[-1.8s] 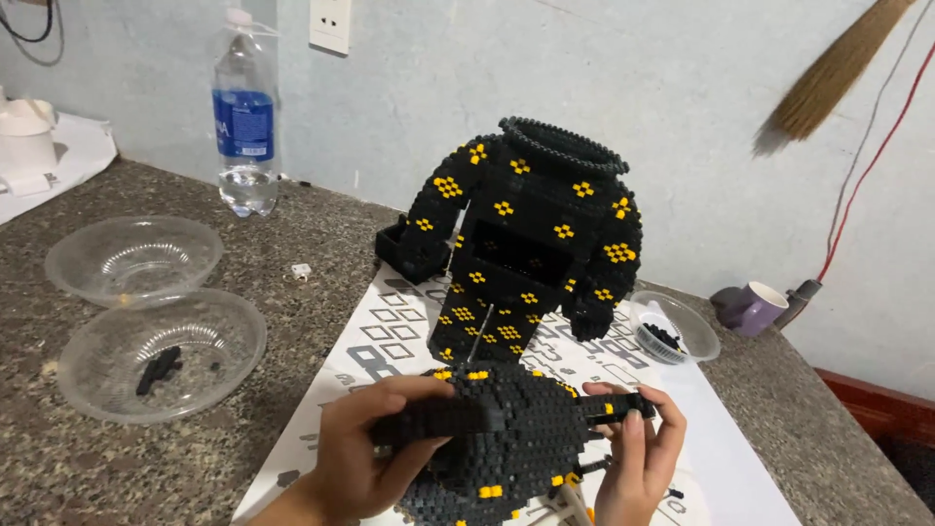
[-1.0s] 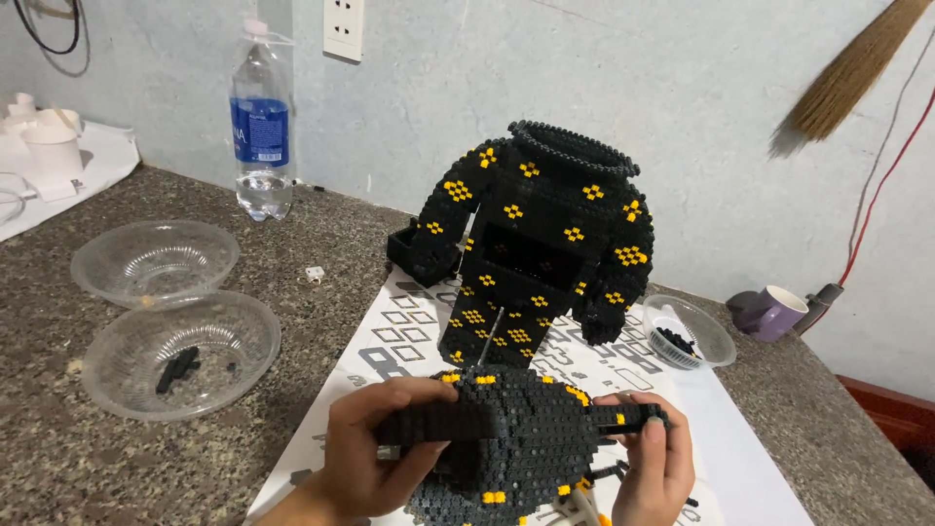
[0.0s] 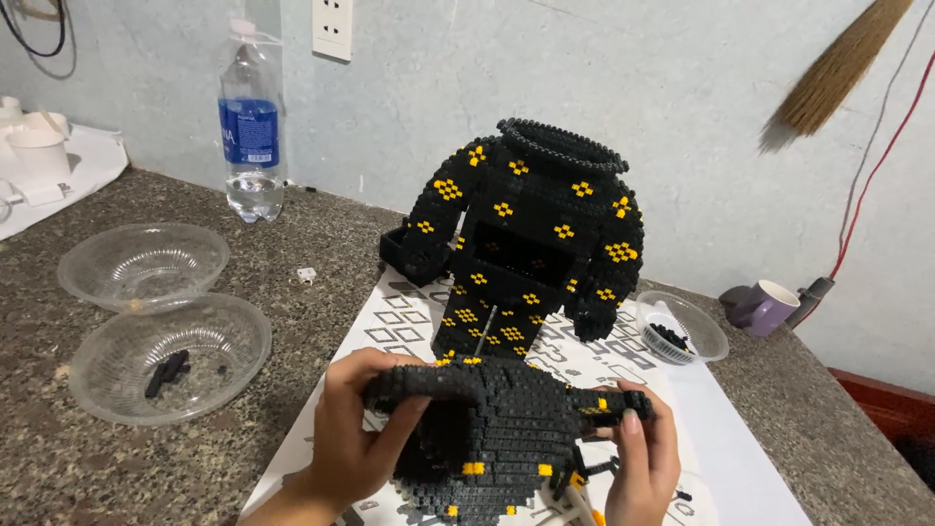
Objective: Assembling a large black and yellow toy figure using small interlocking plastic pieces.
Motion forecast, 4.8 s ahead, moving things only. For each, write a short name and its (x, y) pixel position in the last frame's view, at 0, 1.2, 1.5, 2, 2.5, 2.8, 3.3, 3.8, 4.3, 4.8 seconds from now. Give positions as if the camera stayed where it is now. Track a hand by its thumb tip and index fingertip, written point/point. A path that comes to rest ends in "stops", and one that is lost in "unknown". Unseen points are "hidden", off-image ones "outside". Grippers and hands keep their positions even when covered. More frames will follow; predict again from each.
black and yellow brick bear head: (494, 435) (472, 432) (476, 428) (476, 423) (473, 416) (477, 418) (477, 412) (474, 415) (473, 421) (472, 424)
left hand: (417, 397)/(400, 368) (414, 352)/(392, 321) (409, 344)/(397, 312) (385, 333)/(394, 283) (387, 327)/(388, 274) (391, 330)/(392, 280) (387, 322)/(387, 294) (384, 321)/(404, 328) (387, 321)/(402, 334) (387, 322)/(401, 338)
right hand: (631, 414)/(622, 386) (612, 407)/(619, 372) (611, 397)/(616, 363) (606, 390)/(632, 347) (615, 388)/(600, 394) (616, 383)/(614, 433) (615, 375)/(609, 421) (612, 380)/(606, 428) (616, 382)/(613, 430) (619, 385)/(616, 434)

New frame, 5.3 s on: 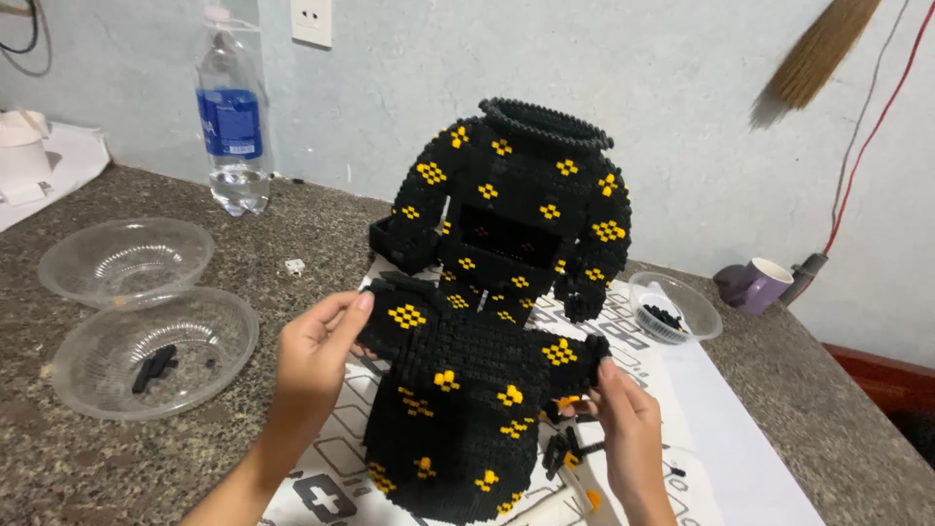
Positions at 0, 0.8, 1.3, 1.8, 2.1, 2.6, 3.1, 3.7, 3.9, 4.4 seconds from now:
small black brick: hidden hidden hidden hidden hidden hidden hidden (623, 437) (625, 438) (610, 402)
cluster of long black bricks: (573, 450) (573, 450) (570, 447) (567, 445) (565, 443) (573, 435) (587, 427) (624, 459) stops
left hand: (365, 303)/(380, 318) (347, 306)/(364, 330) (352, 306)/(366, 327) (356, 305)/(364, 337) (352, 306)/(354, 343) (351, 307)/(366, 333) (351, 304)/(360, 336) (353, 304)/(353, 339) (353, 306)/(360, 308) (354, 313)/(369, 318)
right hand: (603, 366)/(600, 406) (591, 387)/(573, 381) (582, 443)/(566, 432) (572, 440)/(559, 437) (567, 438)/(550, 438) (576, 421)/(563, 420) (604, 431)/(577, 414) (646, 432)/(627, 410) (634, 442)/(621, 420) (615, 395)/(606, 398)

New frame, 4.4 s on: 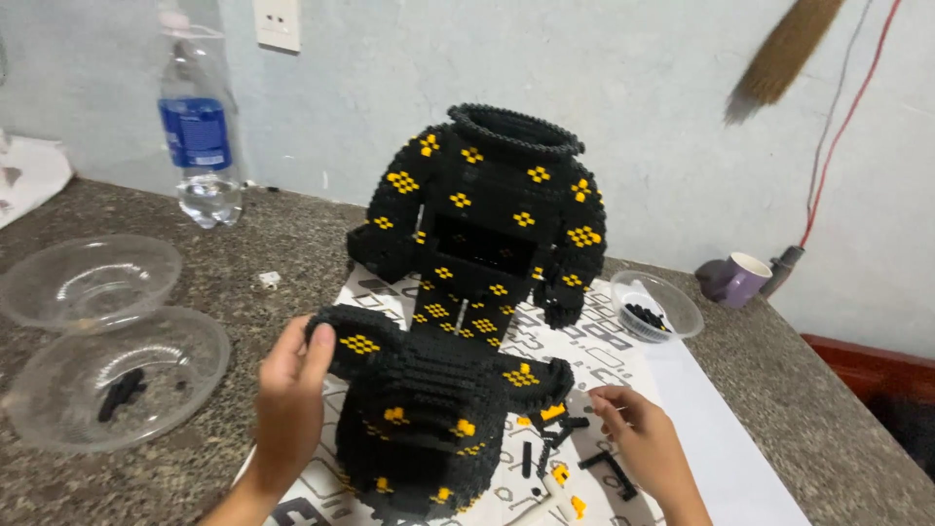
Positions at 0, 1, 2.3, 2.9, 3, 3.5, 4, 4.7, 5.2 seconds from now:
black and yellow brick bear head: (424, 421) (424, 415) (416, 387) (416, 387) (416, 387) (415, 395) (423, 422) (448, 429) (465, 434)
small black brick: (592, 406) (584, 368) hidden hidden hidden hidden hidden (331, 372) (351, 426)
left hand: (326, 330)/(343, 334) (323, 335)/(345, 335) (442, 449)/(415, 457) (374, 459)/(362, 478) (466, 469)/(477, 466) (467, 462)/(463, 459) (276, 368)/(272, 353) (319, 384)/(320, 373) (335, 430)/(341, 423)
right hand: (596, 399)/(588, 402) (589, 379)/(586, 360) (570, 434)/(546, 419) (485, 484)/(492, 458) (496, 477)/(494, 459) (559, 381)/(561, 350) (564, 369)/(571, 339) (566, 370)/(576, 344) (570, 363)/(587, 344)

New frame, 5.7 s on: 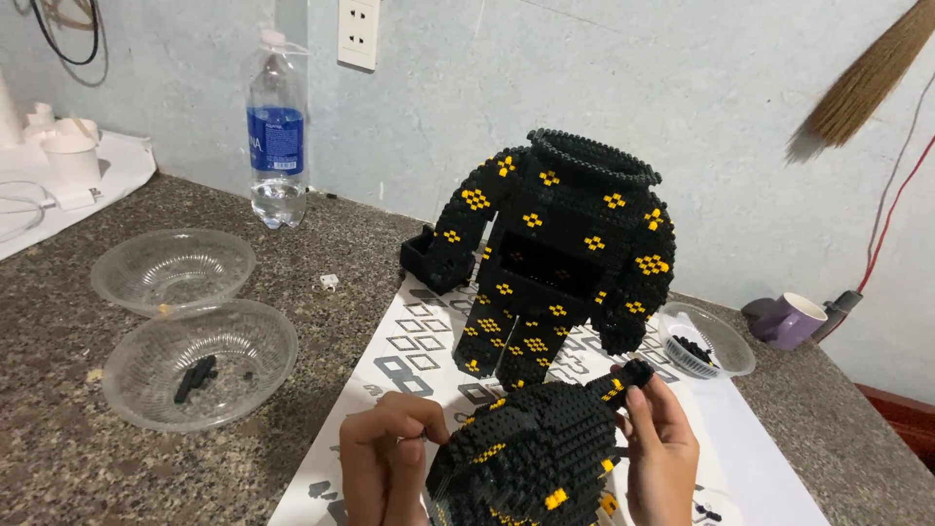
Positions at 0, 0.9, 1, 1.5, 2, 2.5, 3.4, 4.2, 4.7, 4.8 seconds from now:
black and yellow brick bear head: (533, 453) (554, 460) (563, 462) (563, 461) (566, 463) (550, 465) (520, 454) (494, 451) (514, 441) (512, 435)
small black brick: (421, 438) hidden hidden hidden hidden hidden hidden (372, 323) (665, 424) hidden
left hand: (408, 440)/(412, 432) outside (500, 518)/(519, 507) outside outside (450, 472)/(454, 469) (384, 326)/(392, 321) (360, 324)/(373, 317) (662, 423)/(658, 419) (652, 418)/(662, 420)
right hand: (635, 392)/(652, 377) (628, 390)/(638, 367) (627, 390)/(629, 364) (632, 387)/(622, 359) (631, 386)/(623, 365) (633, 404)/(636, 394) (637, 431)/(629, 411) (611, 426)/(603, 402) (622, 442)/(623, 419) (624, 441)/(624, 413)

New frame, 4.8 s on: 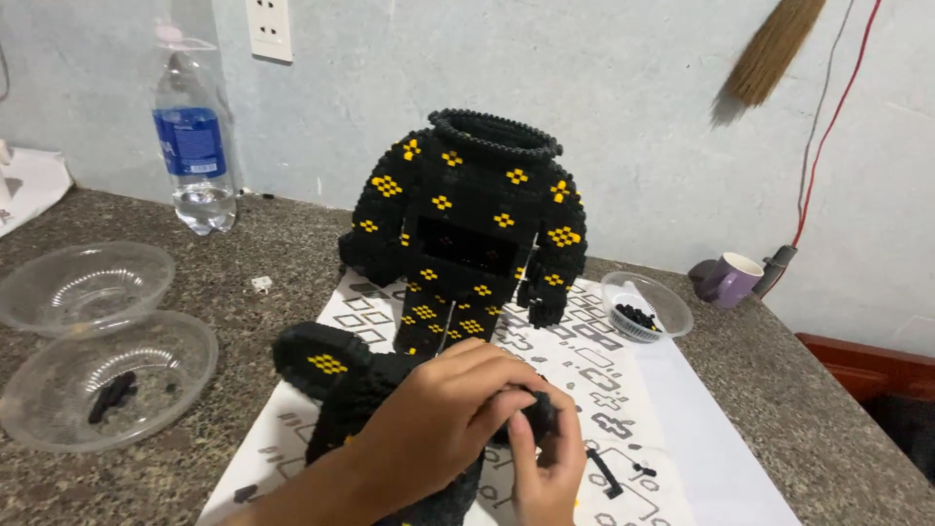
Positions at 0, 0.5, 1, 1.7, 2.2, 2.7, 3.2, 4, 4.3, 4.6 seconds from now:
black and yellow brick bear head: (383, 421) (413, 422) (403, 419) (401, 420) (405, 421) (404, 424) (411, 430) (394, 438) stops
left hand: (516, 389)/(531, 390) (555, 413)/(546, 405) (546, 410)/(542, 406) (547, 408)/(532, 412) (545, 408)/(537, 411) (543, 407)/(535, 413) (548, 414)/(545, 411) (522, 406)/(547, 404) (525, 403)/(547, 408) (527, 401)/(545, 406)
right hand: (520, 414)/(524, 387) (559, 427)/(535, 370) (549, 424)/(537, 370) (549, 417)/(540, 368) (551, 417)/(541, 367) (550, 418)/(543, 370) (550, 425)/(548, 368) (542, 424)/(526, 372) (540, 424)/(537, 372) (540, 421)/(540, 368)

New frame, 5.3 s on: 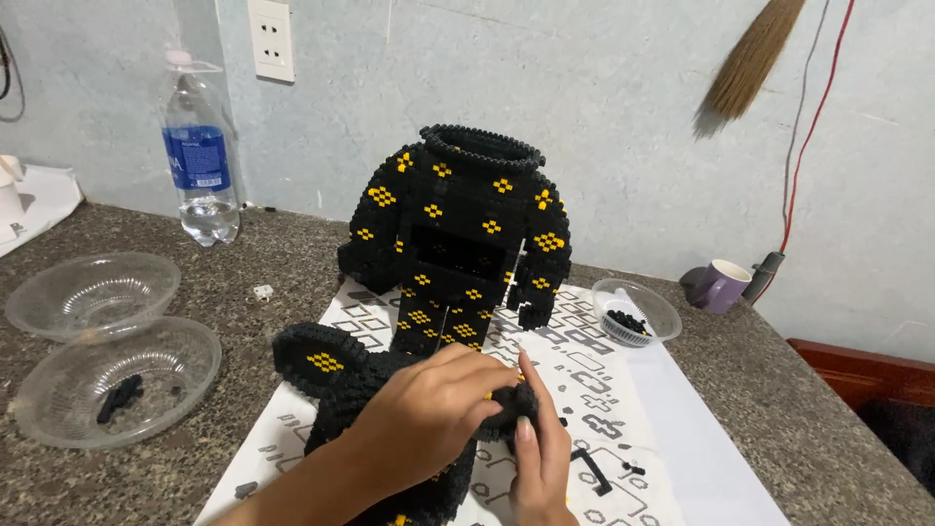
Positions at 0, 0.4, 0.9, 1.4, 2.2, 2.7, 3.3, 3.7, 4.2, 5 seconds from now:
black and yellow brick bear head: (387, 431) (403, 429) (409, 437) (426, 433) (403, 421) (404, 426) (413, 427) (417, 425) (419, 424) (412, 417)
left hand: (491, 393)/(514, 381) (461, 480)/(452, 360) (447, 472)/(451, 379) (495, 475)/(482, 349) (348, 353)/(346, 351) (350, 356)/(352, 341) (358, 370)/(374, 370) (371, 419)/(386, 380) (383, 392)/(381, 393) (380, 381)/(368, 403)
right hand: (526, 420)/(525, 359) (517, 408)/(524, 367) (526, 401)/(531, 368) (542, 387)/(542, 355) (550, 351)/(518, 363) (549, 348)/(504, 356) (529, 415)/(525, 420) (506, 431)/(499, 406) (508, 414)/(509, 434) (509, 413)/(491, 393)

